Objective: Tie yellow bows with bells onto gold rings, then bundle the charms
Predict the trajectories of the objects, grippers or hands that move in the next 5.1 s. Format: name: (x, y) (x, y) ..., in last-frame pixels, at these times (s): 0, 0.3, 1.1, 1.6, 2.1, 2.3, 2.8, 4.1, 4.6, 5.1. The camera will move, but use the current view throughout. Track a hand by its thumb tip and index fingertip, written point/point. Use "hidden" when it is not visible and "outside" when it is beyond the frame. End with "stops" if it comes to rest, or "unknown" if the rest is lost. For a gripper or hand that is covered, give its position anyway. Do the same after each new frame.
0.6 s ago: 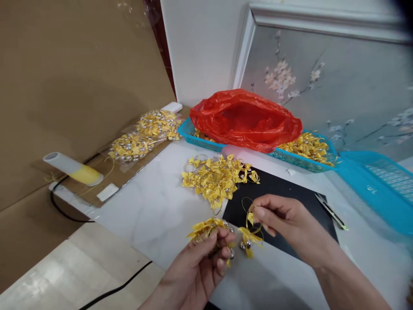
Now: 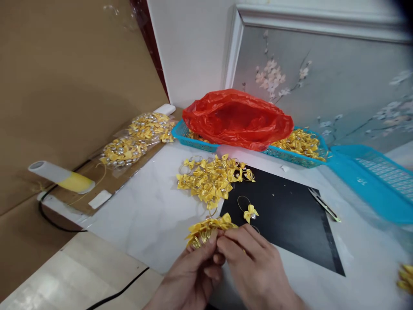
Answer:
bundle of yellow bow charms: (209, 230) (210, 233) (210, 236) (208, 234) (207, 236) (207, 235) (206, 241) (215, 241) (210, 232) (208, 225)
yellow bow charm with bell and ring: (250, 213) (250, 213) (250, 213) (250, 213) (251, 221) (244, 232) hidden hidden hidden hidden
yellow bow charm with bell and ring: (249, 175) (249, 175) (249, 175) (249, 175) (249, 175) (249, 175) (249, 175) (249, 175) (246, 174) (257, 183)
left hand: (217, 237)/(220, 233) (210, 235)/(216, 232) (226, 246)/(225, 245) (220, 242)/(217, 243) (207, 235)/(212, 239) (212, 235)/(217, 235) (220, 249)/(220, 246) (231, 253)/(226, 255) (217, 240)/(218, 242) (211, 231)/(214, 234)
right hand: (228, 244)/(217, 249) (264, 222)/(261, 226) (233, 250)/(220, 248) (231, 255)/(219, 249) (248, 203)/(247, 210) (250, 221)/(251, 232) (234, 239)/(228, 251) (240, 246)/(220, 241) (247, 176)/(251, 178) (262, 169)/(266, 180)

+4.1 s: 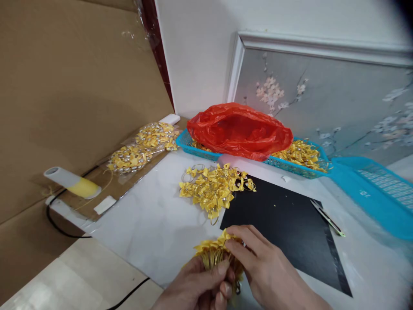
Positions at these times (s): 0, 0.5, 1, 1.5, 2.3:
bundle of yellow bow charms: (217, 251) (212, 242) (210, 234) (209, 235) (211, 240)
yellow bow charm with bell and ring: (250, 184) (248, 184) (258, 193) (235, 249) hidden
left hand: (233, 263)/(228, 265) (218, 250)/(220, 252) (213, 241)/(216, 244) (218, 239)/(223, 240) (210, 245)/(211, 250)
right hand: (242, 258)/(221, 252) (249, 186)/(253, 188) (263, 180)/(267, 191) (236, 239)/(235, 257) (247, 188)/(242, 191)

